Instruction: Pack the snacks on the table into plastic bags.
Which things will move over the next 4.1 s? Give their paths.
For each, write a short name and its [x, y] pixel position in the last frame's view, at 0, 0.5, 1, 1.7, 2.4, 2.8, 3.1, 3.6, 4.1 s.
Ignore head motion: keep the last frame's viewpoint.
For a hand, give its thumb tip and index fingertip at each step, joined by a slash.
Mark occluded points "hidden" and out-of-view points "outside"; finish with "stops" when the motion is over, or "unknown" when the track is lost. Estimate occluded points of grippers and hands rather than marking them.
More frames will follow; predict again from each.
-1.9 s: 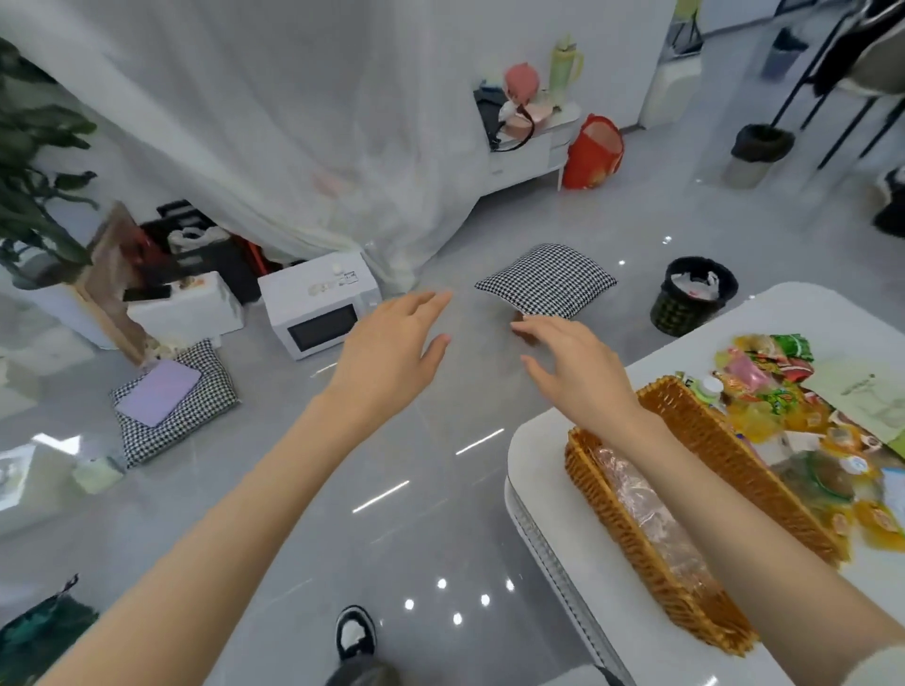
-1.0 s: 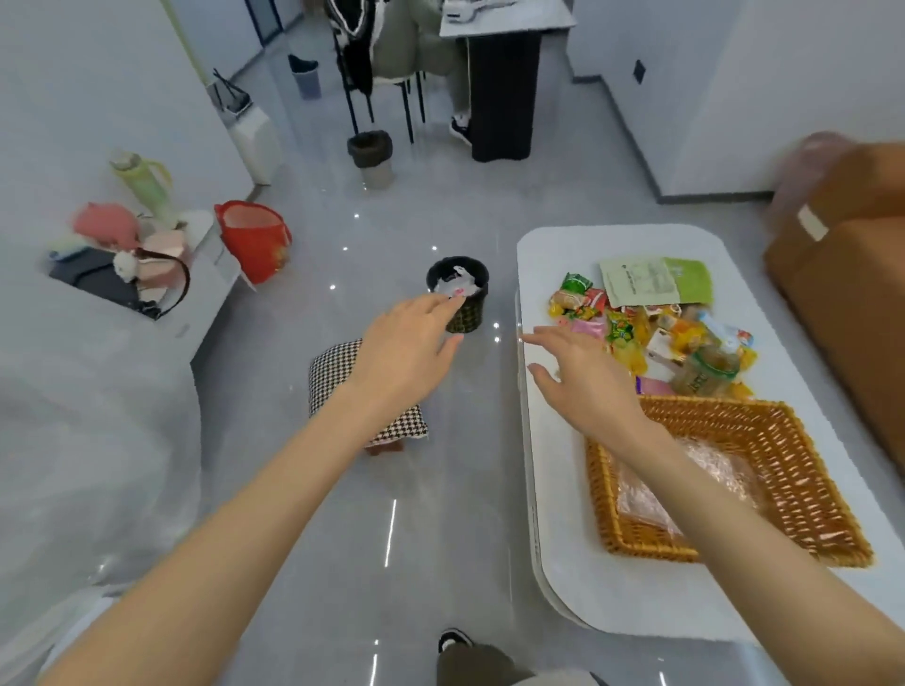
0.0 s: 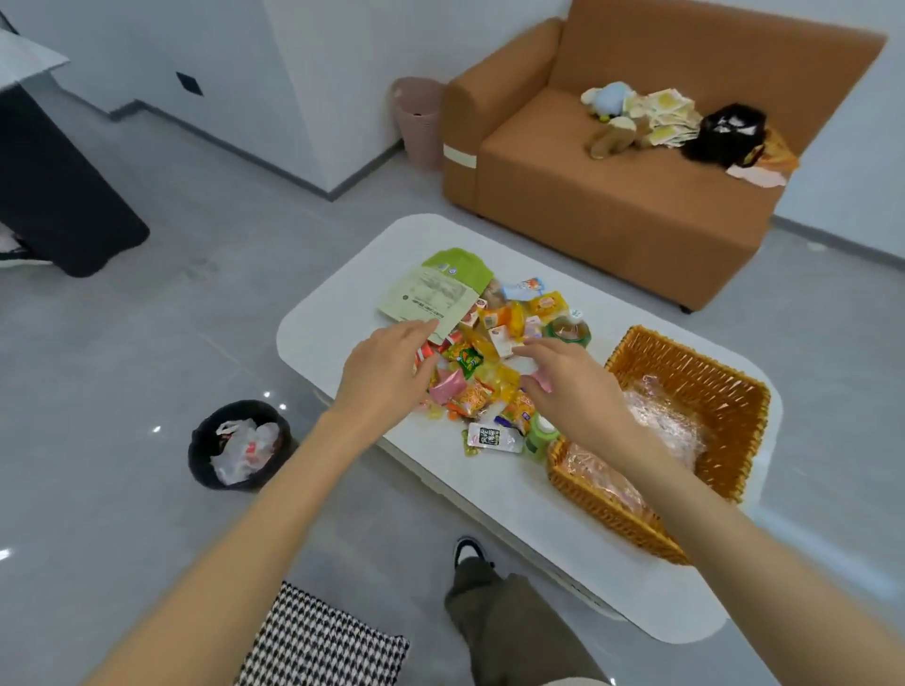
left hand: [436, 352]/[434, 313] [446, 278]/[453, 252] [416, 295]/[431, 276] [420, 350]/[428, 331] [370, 407]/[379, 384] [370, 436]/[381, 415] [385, 441]/[397, 422] [395, 444]/[402, 438] [380, 450]/[396, 436]
right hand: [523, 373]/[513, 345] [498, 305]/[495, 284] [439, 325]/[447, 312] [432, 364]/[437, 349] [401, 431]/[406, 414] [408, 462]/[412, 442] [416, 462]/[420, 442] [406, 485]/[415, 486] [424, 498]/[428, 477]

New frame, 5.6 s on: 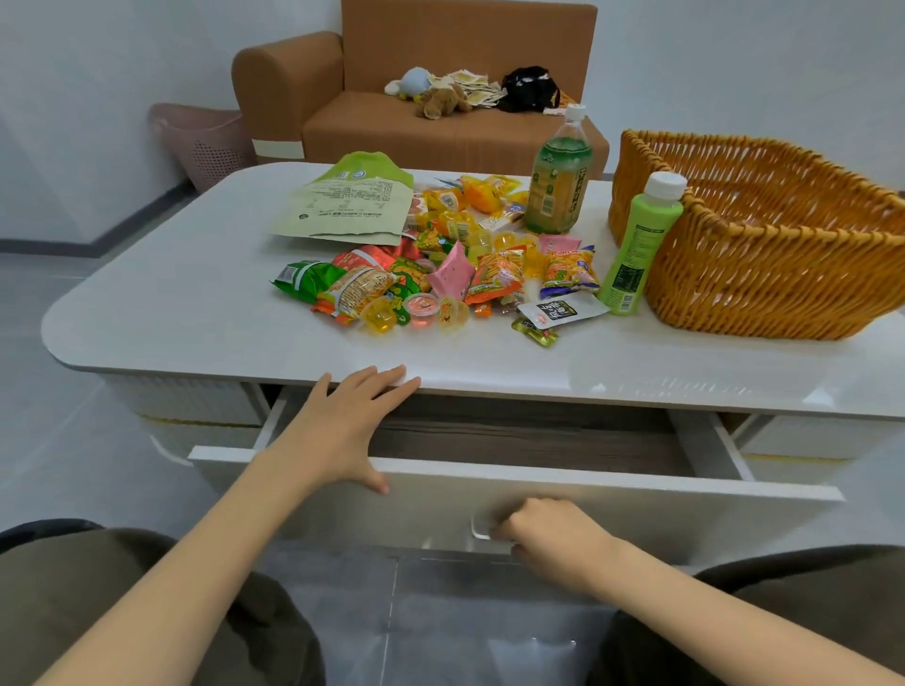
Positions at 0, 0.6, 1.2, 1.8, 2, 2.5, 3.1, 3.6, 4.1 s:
white table drawer: [506, 495] [492, 447] [604, 423] stops
clear plastic zip bag: [746, 217] [746, 217] [746, 217] [746, 217] [746, 217] [746, 217] [710, 256] [723, 198] outside
left hand: [396, 483]/[418, 369] [384, 429]/[421, 367] [436, 382]/[443, 335] [693, 177]/[713, 122] [753, 173]/[771, 118] [778, 253]/[738, 245] [778, 250]/[746, 241] [760, 253]/[771, 217] outside
right hand: [520, 537]/[504, 528] [506, 477]/[483, 446] [519, 435]/[494, 403] [744, 243]/[749, 207] [753, 230]/[742, 222] [763, 238]/[751, 213] [749, 316]/[704, 256] [775, 235]/[752, 222] [889, 34]/outside

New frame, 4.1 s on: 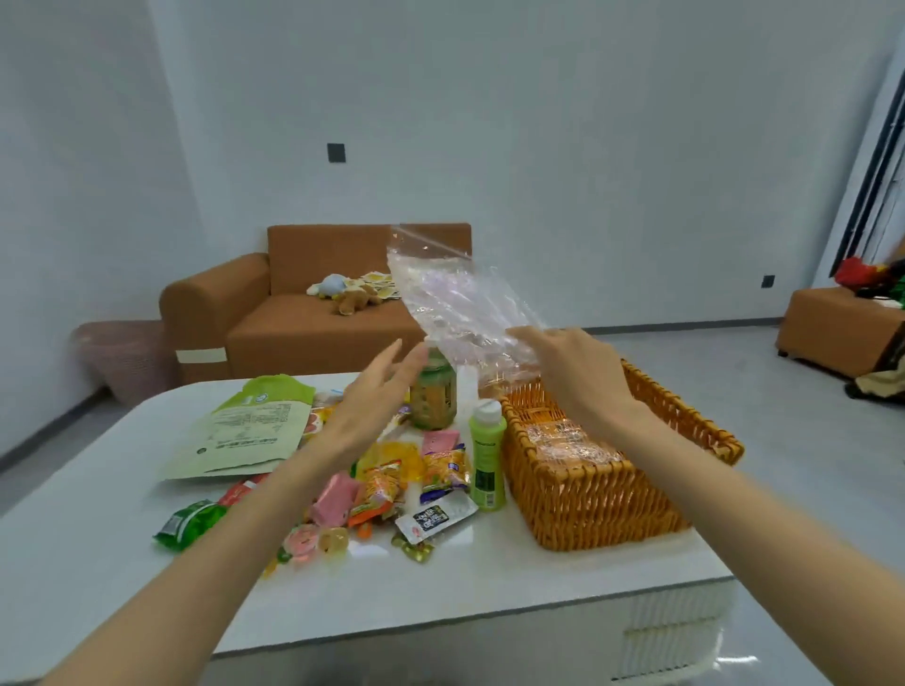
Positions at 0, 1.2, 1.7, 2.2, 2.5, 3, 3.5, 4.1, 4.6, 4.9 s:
clear plastic zip bag: [460, 308] [29, 588] [60, 592] stops
clear plastic zip bag: [563, 438] [563, 438] [563, 438] [563, 438] [563, 438] [563, 438] [564, 437] [572, 301] [346, 452] [190, 641]
left hand: [428, 340]/[408, 333] outside [20, 617]/[16, 588] [329, 430]/[328, 394] [519, 418]/[515, 387] [552, 427]/[543, 411] [550, 425]/[546, 414] [525, 354]/[482, 308] [321, 468]/[314, 451] [185, 605]/[189, 561]
right hand: [557, 346]/[510, 318] [119, 602]/[91, 572] [147, 545]/[112, 516] [395, 413]/[380, 392] [563, 395]/[554, 369] [596, 474]/[598, 418] [601, 459]/[607, 443] [626, 289]/[614, 284] [431, 424]/[485, 356] [349, 472]/[365, 445]

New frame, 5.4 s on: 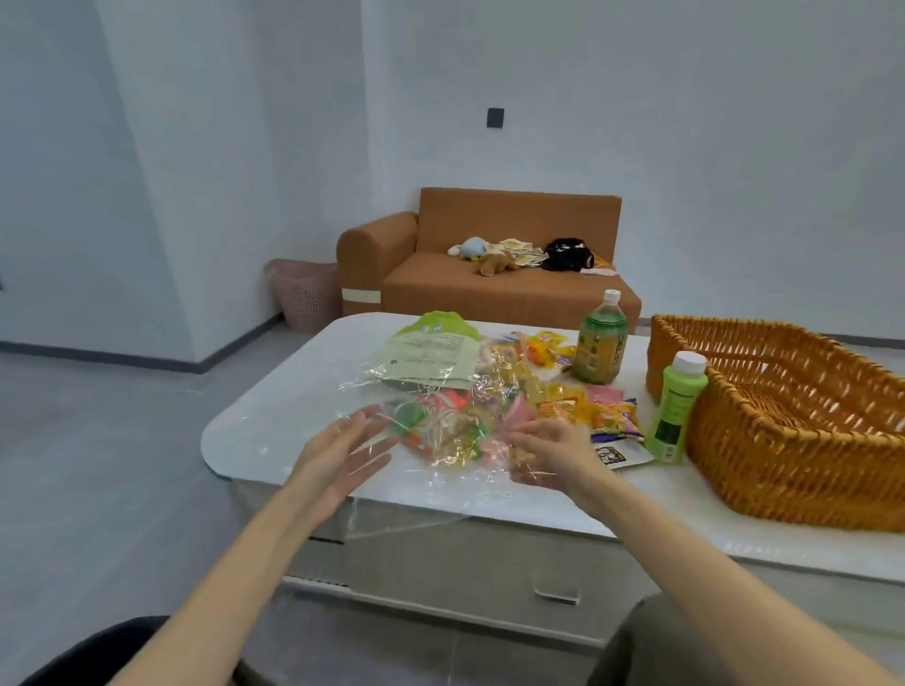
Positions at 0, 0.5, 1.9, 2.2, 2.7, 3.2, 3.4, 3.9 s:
clear plastic zip bag: [431, 438] [437, 463] [487, 469] [475, 452] [452, 448] [363, 438] [337, 443] [338, 436]
orange snack packet: [442, 430] [442, 430] [442, 430] [442, 430] [442, 430] [442, 430] [435, 439] [470, 379]
left hand: [369, 414]/[383, 411] [384, 432]/[392, 433] [443, 404]/[427, 387] [401, 395]/[422, 392] [393, 422]/[388, 402] [310, 406]/[292, 385] [290, 409]/[278, 394] [283, 403]/[279, 401]
right hand: [507, 439]/[511, 434] [497, 440]/[491, 452] [430, 507]/[442, 417] [444, 492]/[465, 405] [455, 471]/[458, 420] [447, 432]/[446, 406] [420, 449]/[422, 419] [459, 359]/[479, 367]

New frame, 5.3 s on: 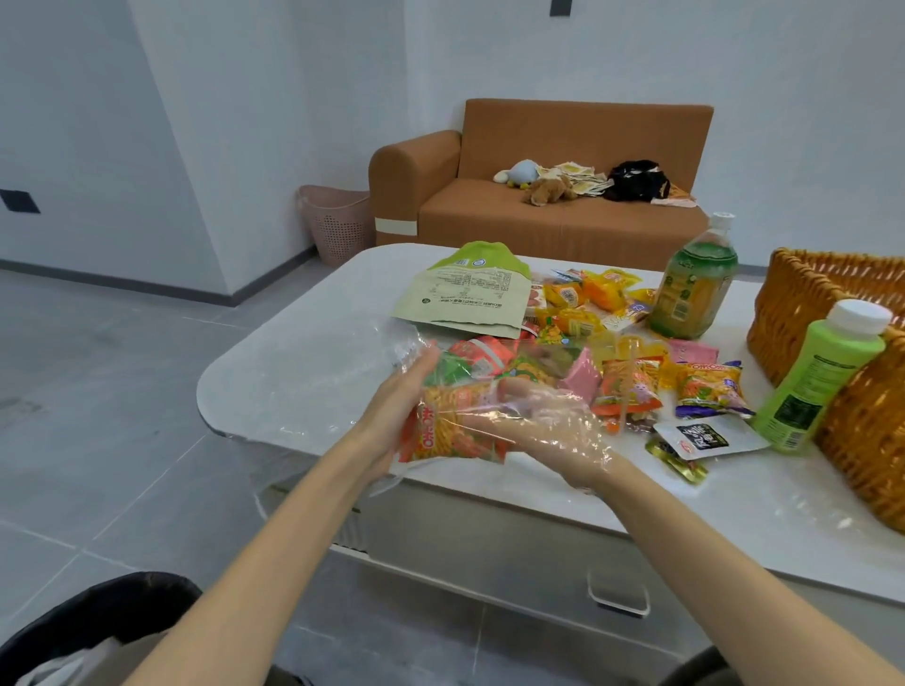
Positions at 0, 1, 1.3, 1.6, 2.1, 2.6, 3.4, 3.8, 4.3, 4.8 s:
clear plastic zip bag: [495, 413] [541, 410] [548, 414] [539, 416] [516, 420] [513, 422] [510, 450] [461, 412] [507, 439] [553, 455]
orange snack packet: [455, 421] [495, 414] [495, 421] [493, 436] [467, 443] [460, 444] [443, 434] [411, 416] [441, 439] [499, 477]
orange snack packet: [629, 385] [629, 385] [629, 385] [629, 385] [629, 385] [629, 385] [629, 385] [670, 336] [584, 411] [522, 405]
left hand: [444, 345]/[462, 359] [491, 375]/[478, 396] [489, 374]/[491, 386] [476, 358]/[489, 368] [462, 349]/[471, 351] [472, 378]/[471, 366] [455, 371]/[454, 349] [412, 352]/[396, 337] [450, 371]/[442, 350] [530, 441]/[500, 380]
right hand: [470, 420]/[479, 398] [503, 413]/[513, 391] [494, 418]/[502, 402] [495, 428]/[510, 386] [475, 440]/[482, 440] [477, 433]/[471, 440] [614, 379]/[656, 387] [659, 339]/[704, 324] [585, 413]/[588, 382] [538, 405]/[526, 387]

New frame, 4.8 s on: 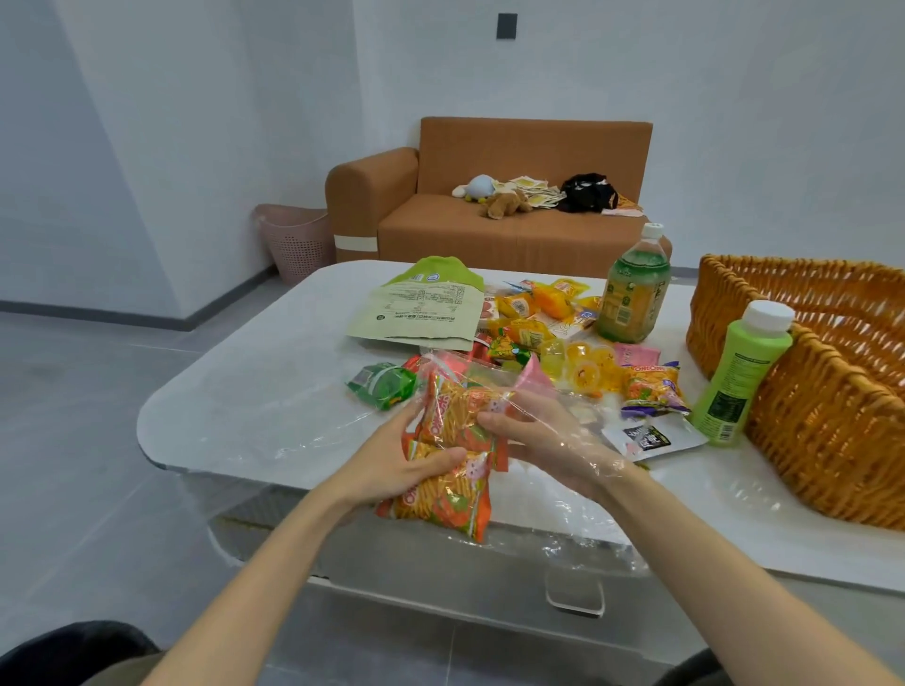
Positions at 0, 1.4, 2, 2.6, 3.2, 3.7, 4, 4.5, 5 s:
clear plastic zip bag: [498, 464] [478, 450] [495, 447] [506, 465] [482, 424] [485, 409] [476, 413] [479, 404] [443, 386]
orange snack packet: [441, 491] [433, 488] [452, 472] [447, 499] [420, 447] [426, 432] [416, 434] [424, 434] [386, 421]
orange snack packet: [464, 417] [443, 427] [462, 415] [455, 431] [424, 387] [436, 376] [429, 377] [437, 379] [386, 362]
purple-edged snack packet: [652, 389] [652, 389] [652, 389] [652, 389] [652, 389] [642, 377] [638, 377] [643, 372] [616, 339]
left hand: [472, 452]/[446, 394] [400, 365]/[402, 362] [459, 398]/[453, 391] [452, 403]/[450, 411] [422, 362]/[411, 365] [437, 345]/[427, 351] [426, 348]/[419, 353] [433, 347]/[429, 351] [377, 333]/[369, 336]
right hand: [480, 416]/[470, 399] [457, 461]/[461, 414] [488, 442]/[484, 413] [483, 464]/[471, 433] [655, 380]/[654, 362] [628, 396]/[642, 375] [616, 388]/[651, 343] [626, 377]/[676, 364] [618, 342]/[645, 323]

